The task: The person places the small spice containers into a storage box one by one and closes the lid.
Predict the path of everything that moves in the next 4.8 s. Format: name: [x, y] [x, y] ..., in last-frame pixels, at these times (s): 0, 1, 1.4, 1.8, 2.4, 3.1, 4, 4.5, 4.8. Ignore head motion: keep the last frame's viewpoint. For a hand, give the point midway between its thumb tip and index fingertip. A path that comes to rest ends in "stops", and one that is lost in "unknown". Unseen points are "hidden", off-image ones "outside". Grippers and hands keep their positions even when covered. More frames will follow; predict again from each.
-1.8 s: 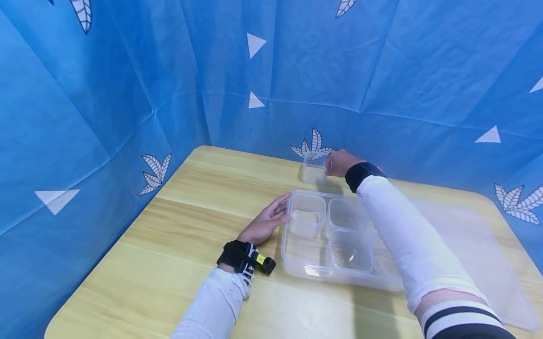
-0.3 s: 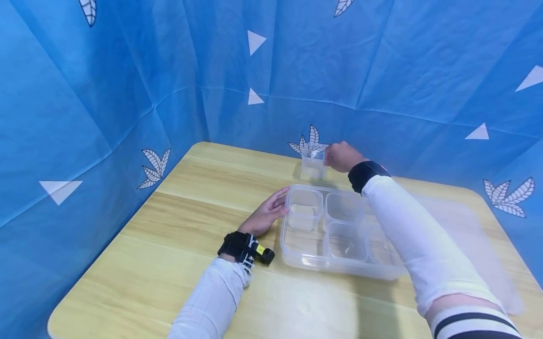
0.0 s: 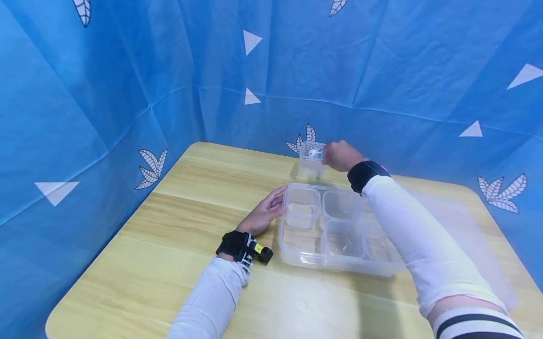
small clear plastic spice container: [312, 158] [317, 157] [321, 157] [322, 157] [321, 162] [323, 165] [321, 179] [319, 187] [317, 193]
right hand: [317, 162] [324, 162] [328, 162] [329, 164] [328, 169] [331, 175] [330, 190] [328, 202] [327, 209]

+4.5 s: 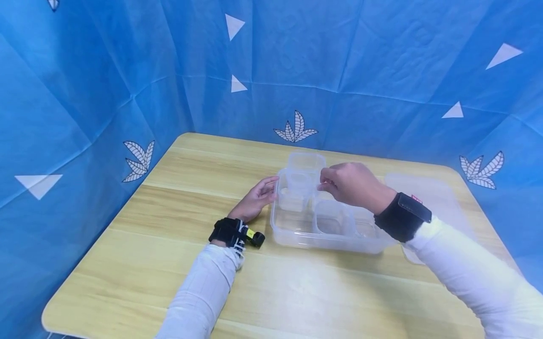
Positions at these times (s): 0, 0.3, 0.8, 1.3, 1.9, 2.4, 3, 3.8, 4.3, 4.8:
small clear plastic spice container: [305, 173] [304, 179] [300, 188] [299, 195] [298, 204] [297, 209] [295, 213] [295, 216] stops
right hand: [315, 187] [315, 194] [314, 203] [314, 211] [312, 218] [309, 224] stops

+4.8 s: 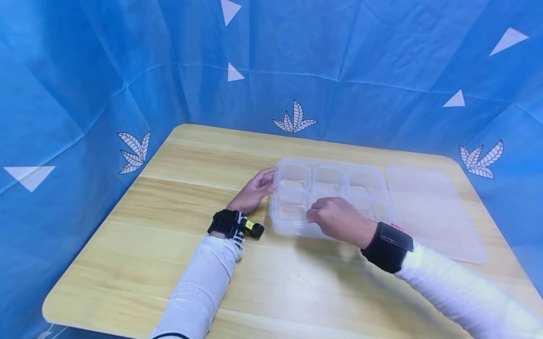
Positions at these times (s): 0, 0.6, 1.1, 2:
right hand: [312, 217] [312, 218] [316, 216] [361, 188]

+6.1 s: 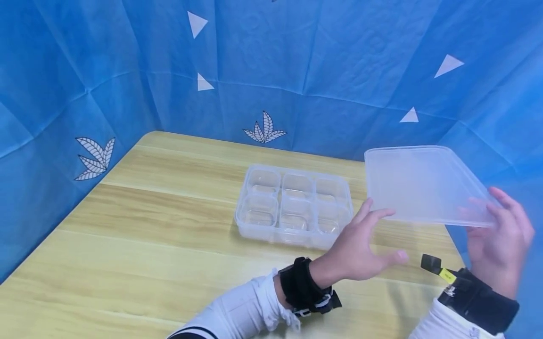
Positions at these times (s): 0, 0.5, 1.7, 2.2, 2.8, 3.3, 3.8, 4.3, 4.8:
translucent rectangular storage box lid: [423, 186] [390, 178] [358, 164] [338, 149] [328, 159] [318, 174] [305, 191] [302, 196] [300, 198]
left hand: [394, 232] [359, 205] [313, 183] [284, 172] [267, 171] [257, 190] [239, 203] [237, 205] [236, 207]
right hand: [484, 197] [445, 191] [401, 170] [395, 172] [381, 179] [372, 186] [355, 198] [350, 206] [348, 208]

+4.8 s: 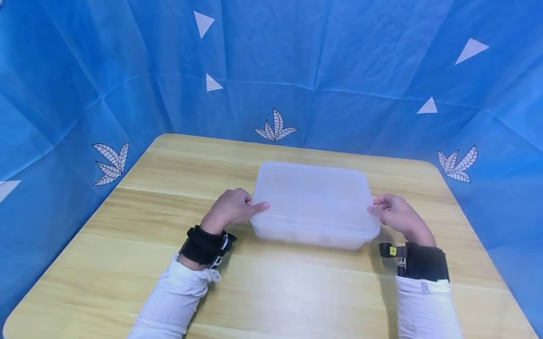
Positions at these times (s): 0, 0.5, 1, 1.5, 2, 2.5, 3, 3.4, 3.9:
left hand: [249, 209] [251, 209] [264, 182] [264, 185] [262, 186] [259, 185] [258, 187] stops
right hand: [364, 206] [367, 204] [373, 186] [360, 195] [355, 199] stops

